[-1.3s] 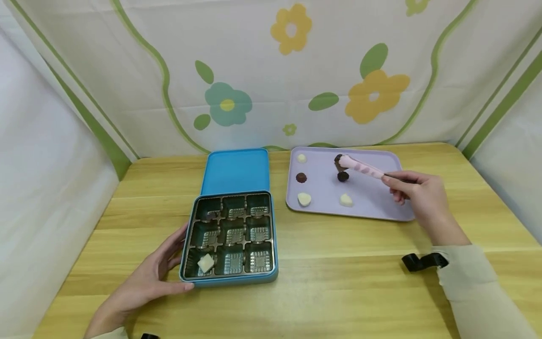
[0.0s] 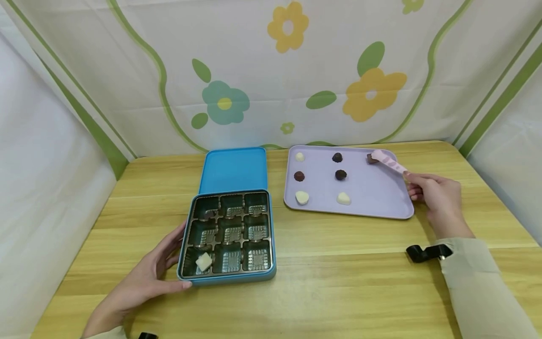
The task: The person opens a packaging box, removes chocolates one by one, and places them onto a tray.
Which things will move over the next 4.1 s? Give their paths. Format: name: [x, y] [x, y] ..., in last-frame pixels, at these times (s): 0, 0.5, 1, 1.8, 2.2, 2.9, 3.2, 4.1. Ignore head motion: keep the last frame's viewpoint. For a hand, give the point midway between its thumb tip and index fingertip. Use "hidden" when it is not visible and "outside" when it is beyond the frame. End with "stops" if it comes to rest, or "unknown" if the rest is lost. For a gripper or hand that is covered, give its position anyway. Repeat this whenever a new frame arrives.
pink-tipped tongs: [399, 168] [398, 168] [399, 168] [399, 169] [399, 169] [399, 168] [400, 168] [379, 156]
right hand: [408, 174] [408, 174] [408, 174] [408, 174] [408, 175] [409, 174] [410, 174] [388, 161]

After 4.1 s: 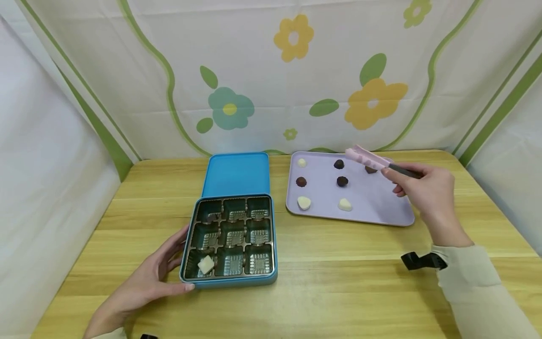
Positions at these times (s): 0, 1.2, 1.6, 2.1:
pink-tipped tongs: [381, 163] [289, 199] [257, 204] [236, 204]
right hand: [390, 168] [298, 204] [265, 206] [241, 206]

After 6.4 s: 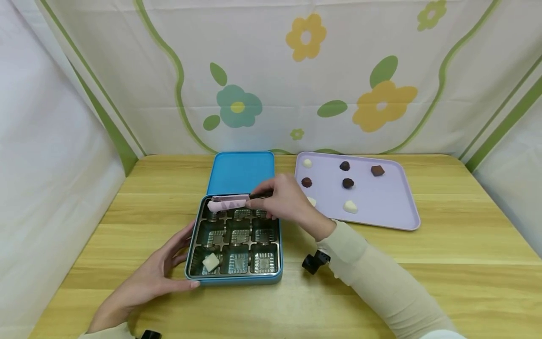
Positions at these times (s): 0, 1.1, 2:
pink-tipped tongs: [240, 202] [248, 198] [254, 191]
dark square chocolate: [214, 201] [221, 194] [226, 184]
right hand: [246, 203] [256, 202] [262, 196]

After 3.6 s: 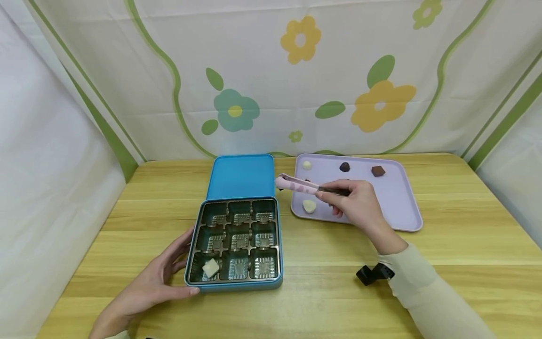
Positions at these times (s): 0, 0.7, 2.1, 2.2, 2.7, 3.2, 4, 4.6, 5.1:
pink-tipped tongs: [311, 187] [342, 189] [382, 184] [384, 184] [399, 182] [409, 183] [409, 192] [413, 190] [414, 193]
dark square chocolate: [282, 182] [311, 178] [351, 173] [353, 173] [370, 172] [381, 174] [379, 184] stops
right hand: [318, 193] [351, 195] [391, 191] [394, 190] [412, 190] [424, 190] [424, 197] [428, 197] [430, 199]

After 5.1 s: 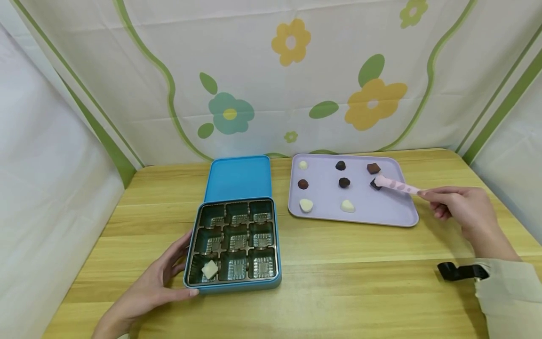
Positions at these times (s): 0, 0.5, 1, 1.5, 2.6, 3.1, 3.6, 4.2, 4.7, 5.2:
pink-tipped tongs: [408, 189] [412, 187] [414, 186] [412, 179] [319, 207] [293, 221] [261, 238] [243, 250] [231, 258] [214, 261]
right hand: [424, 194] [427, 193] [430, 192] [426, 187] [328, 212] [303, 226] [272, 241] [253, 251] [236, 257] [219, 260]

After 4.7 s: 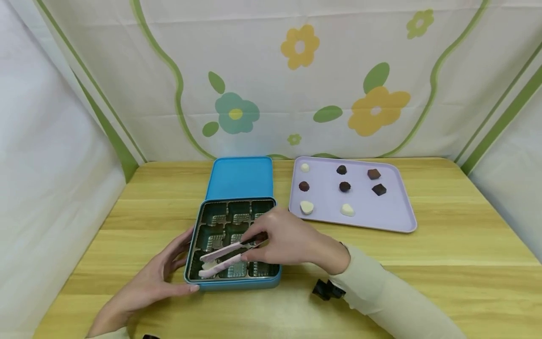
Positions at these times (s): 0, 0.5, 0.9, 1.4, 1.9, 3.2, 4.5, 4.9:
pink-tipped tongs: [233, 255] [217, 258] [218, 254] [226, 247] [234, 246] [279, 216] [365, 209] [387, 210]
white square chocolate: [209, 266] [209, 266] [207, 263] [206, 257] [209, 253] [247, 212] [334, 196] [353, 194]
right hand: [239, 255] [221, 257] [222, 251] [233, 247] [243, 245] [289, 221] [377, 216] [399, 219]

